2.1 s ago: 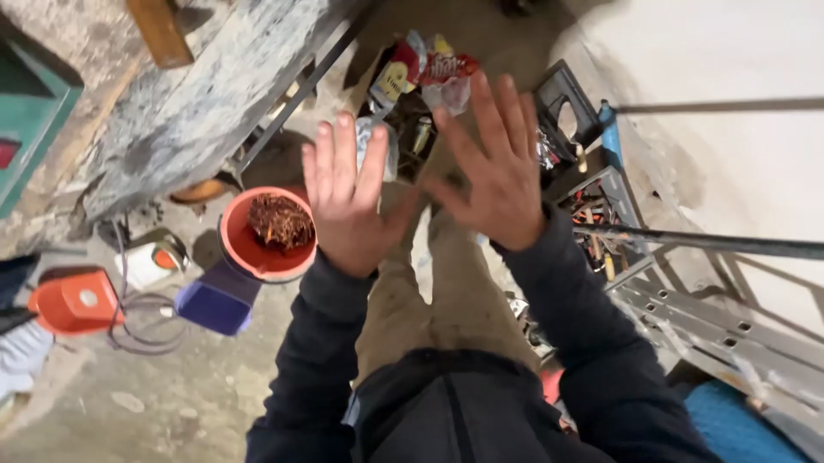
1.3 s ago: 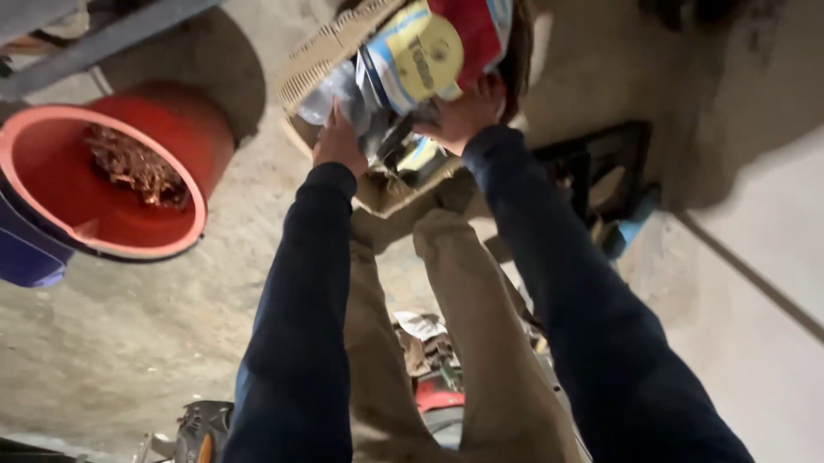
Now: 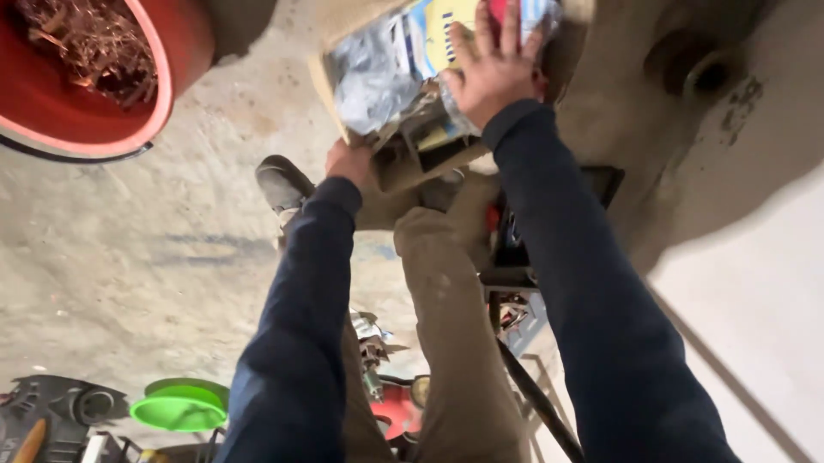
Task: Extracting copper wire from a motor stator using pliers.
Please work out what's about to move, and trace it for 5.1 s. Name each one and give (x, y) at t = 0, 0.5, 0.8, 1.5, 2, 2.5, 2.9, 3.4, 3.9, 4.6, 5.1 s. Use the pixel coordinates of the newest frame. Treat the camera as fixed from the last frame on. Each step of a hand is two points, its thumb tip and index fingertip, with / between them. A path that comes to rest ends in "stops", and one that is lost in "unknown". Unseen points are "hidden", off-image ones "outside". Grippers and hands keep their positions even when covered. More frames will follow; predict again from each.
cardboard box of packaging waste: (438, 80) (400, 102) (393, 121) (215, 153) (462, 361) stops
left hand: (368, 148)/(358, 144) (360, 180)/(349, 174) (350, 187)/(345, 183) (250, 227)/(242, 225) (347, 241)/(337, 237) (434, 257)/(442, 241) (268, 107)/(269, 71) (721, 109)/(778, 38) unknown
right hand: (446, 69)/(459, 20) (522, 60)/(534, 38) (498, 90)/(502, 92) (302, 116)/(303, 106) (425, 175)/(423, 167) (627, 162)/(636, 131) (589, 249)/(596, 230) (811, 344)/outside unknown

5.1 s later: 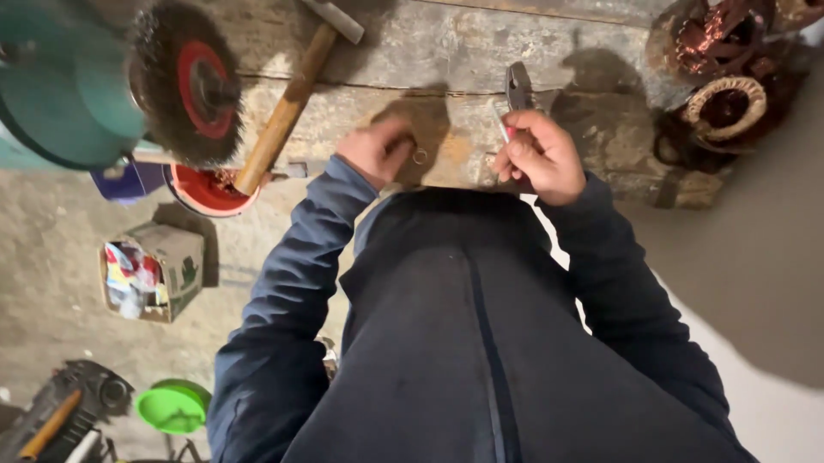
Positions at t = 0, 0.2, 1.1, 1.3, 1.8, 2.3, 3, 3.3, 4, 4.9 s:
long steel bolt: (503, 129) (518, 127) (535, 94) stops
small metal ring washer: (420, 157) (416, 162) (441, 182) (473, 193) hidden hidden hidden hidden hidden hidden
left hand: (407, 146)/(407, 133) (417, 164)/(415, 154) (436, 192)/(439, 184) (455, 198)/(456, 191) (397, 254)/(396, 230) (288, 311)/(289, 292) (219, 346)/(216, 355) (284, 282)/(283, 273) (250, 245)/(250, 232) (401, 211)/(416, 189)
right hand: (513, 144)/(503, 128) (533, 148)/(523, 129) (513, 169)/(520, 142) (466, 216)/(466, 191) (392, 272)/(378, 254) (259, 339)/(241, 328) (302, 298)/(298, 277) (306, 302)/(302, 281) (308, 266)/(303, 247) (608, 153)/(627, 132)

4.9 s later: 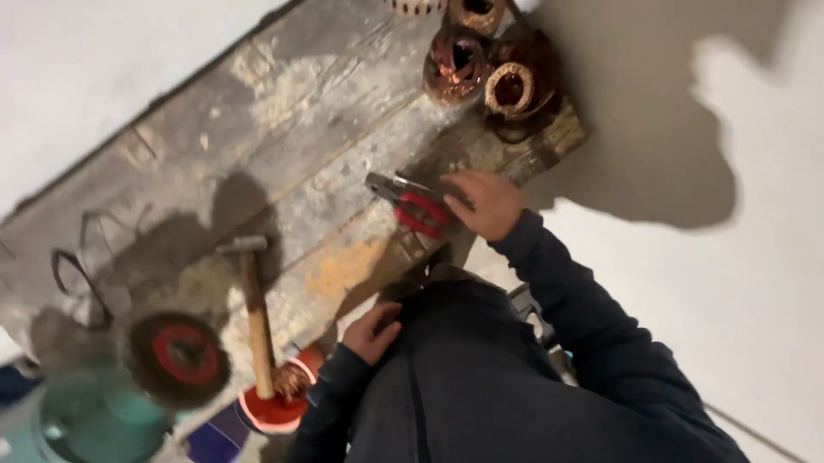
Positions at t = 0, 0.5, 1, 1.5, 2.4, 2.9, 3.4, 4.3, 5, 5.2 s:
red-handled pliers: (408, 205) (408, 205) (408, 205) (408, 205) (408, 205) (402, 209) (406, 211) (435, 221) (429, 224) (418, 228)
motor stator with bright copper windings: (456, 67) (449, 53) (388, 96) (311, 224) (308, 250) (324, 255) (322, 266) (321, 270) (330, 257) (330, 257)
left hand: (399, 325)/(397, 303) (400, 286)/(396, 268) (390, 294)/(378, 279) (351, 299)/(338, 284) (332, 281)/(312, 260) (332, 285)/(298, 237) (339, 281)/(315, 244) (338, 283)/(300, 243) (348, 310)/(283, 275) (340, 313)/(276, 284)
right hand: (450, 196)/(447, 178) (428, 81)/(451, 53) (395, 119)/(407, 104) (340, 234)/(331, 221) (369, 261)/(357, 246) (384, 236)/(387, 221) (405, 232)/(393, 199) (432, 237)/(423, 210) (423, 242)/(402, 218) (413, 229)/(388, 209)

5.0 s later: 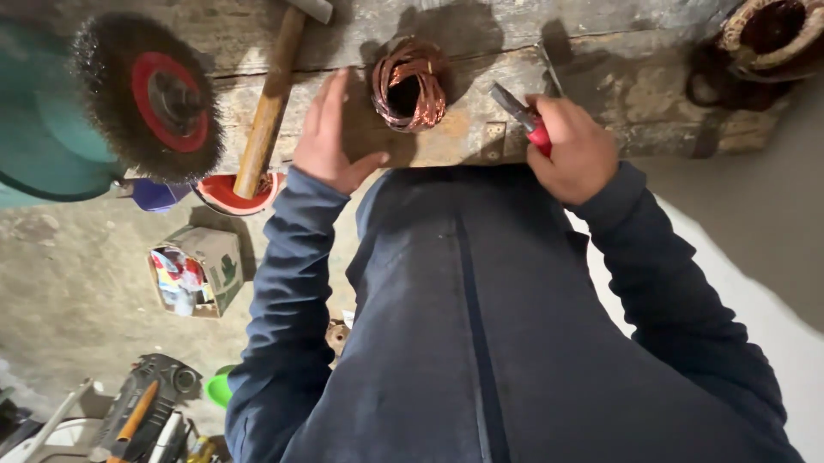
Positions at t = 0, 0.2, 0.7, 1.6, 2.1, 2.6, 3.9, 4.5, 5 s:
red-handled pliers: (525, 118) (513, 116) (486, 112) (466, 79) (470, 120) (498, 143) (479, 80) (469, 92) (470, 102)
motor stator with bright copper windings: (409, 86) (409, 86) (413, 92) (407, 55) (404, 83) (407, 93) (419, 45) (417, 46) (419, 66)
left hand: (386, 162)/(341, 71) (377, 161)/(327, 79) (407, 139)/(424, 39) (410, 86)/(410, 18) (406, 127)/(411, 32) (401, 139)/(409, 42) (425, 82)/outside (423, 91)/outside (419, 113)/(405, 1)
right hand: (529, 148)/(528, 100) (533, 125)/(530, 77) (511, 114)/(506, 71) (499, 95)/(509, 63) (492, 148)/(483, 119) (516, 174)/(502, 129) (520, 97)/(529, 45) (497, 104)/(505, 79) (498, 104)/(498, 74)

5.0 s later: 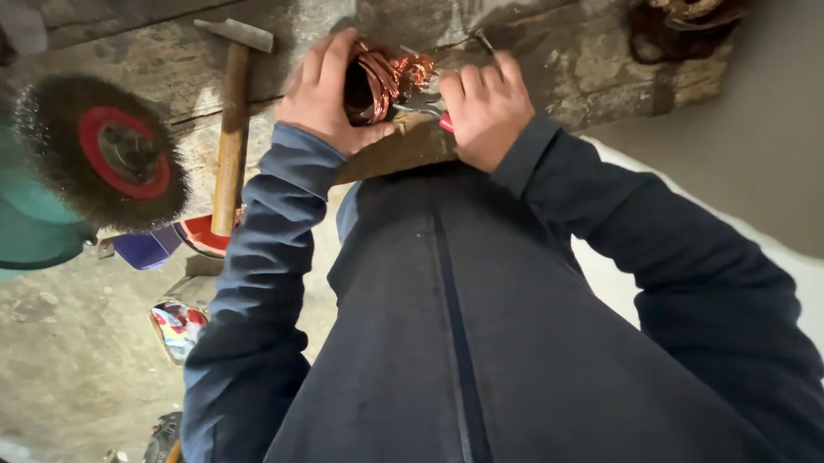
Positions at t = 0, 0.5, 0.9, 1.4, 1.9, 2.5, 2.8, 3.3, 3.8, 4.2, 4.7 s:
red-handled pliers: (433, 111) (421, 173) (410, 186) (395, 206) (390, 197) (389, 215) (407, 210) (430, 224) (467, 165) (472, 157) (464, 160)
motor stator with bright copper windings: (376, 86) (374, 144) (369, 150) (368, 159) (365, 161) (355, 168) (353, 166) (356, 156) (382, 158) (365, 157) (331, 176)
left hand: (386, 130)/(348, 30) (382, 182)/(353, 105) (376, 178)/(357, 106) (360, 191)/(365, 116) (358, 190)/(363, 122) (350, 197)/(356, 125) (348, 200)/(352, 121) (352, 195)/(352, 111) (399, 167)/(397, 127) (396, 159)/(389, 141) (323, 170)/(322, 142)
right hand: (455, 109)/(448, 81) (444, 186)/(437, 146) (417, 202)/(425, 166) (397, 231)/(404, 193) (399, 223)/(407, 191) (393, 250)/(387, 219) (412, 245)/(405, 197) (450, 260)/(425, 208) (473, 208)/(451, 175) (482, 200)/(457, 171) (479, 191)/(458, 169)

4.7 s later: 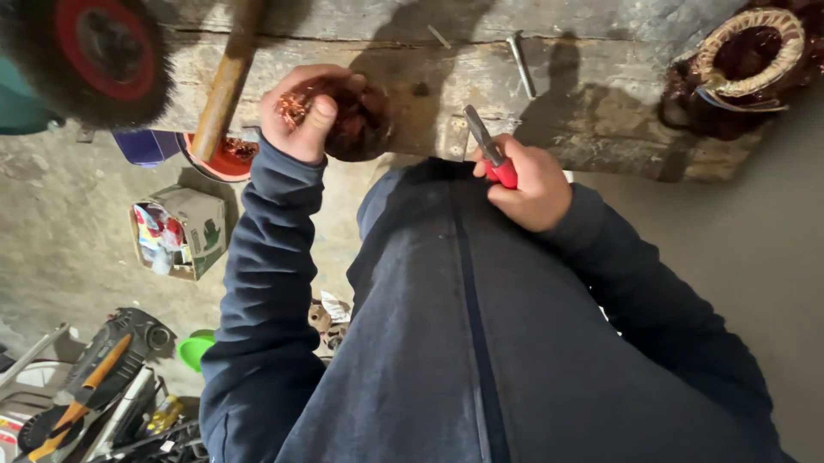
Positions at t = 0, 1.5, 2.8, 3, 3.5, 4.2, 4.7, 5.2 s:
red-handled pliers: (491, 149) (437, 123) (412, 137) (412, 140) (407, 138) (439, 185) (509, 154) (453, 91)
motor stator with bright copper windings: (345, 118) (386, 42) (369, 71) (367, 70) (363, 83) (379, 64) (362, 58) (353, 61)
left hand: (339, 108)/(347, 79) (377, 83)/(390, 44) (367, 113)/(377, 85) (366, 108)/(373, 89) (354, 110)/(370, 76) (393, 38)/(405, 39) (322, 71)/(317, 38) (359, 111)/(346, 73)
right hand: (495, 187)/(481, 157) (442, 154)/(468, 99) (416, 174)/(425, 128) (415, 181)/(420, 136) (413, 184)/(423, 133) (417, 220)/(428, 171) (486, 194)/(492, 150) (447, 125)/(445, 76)

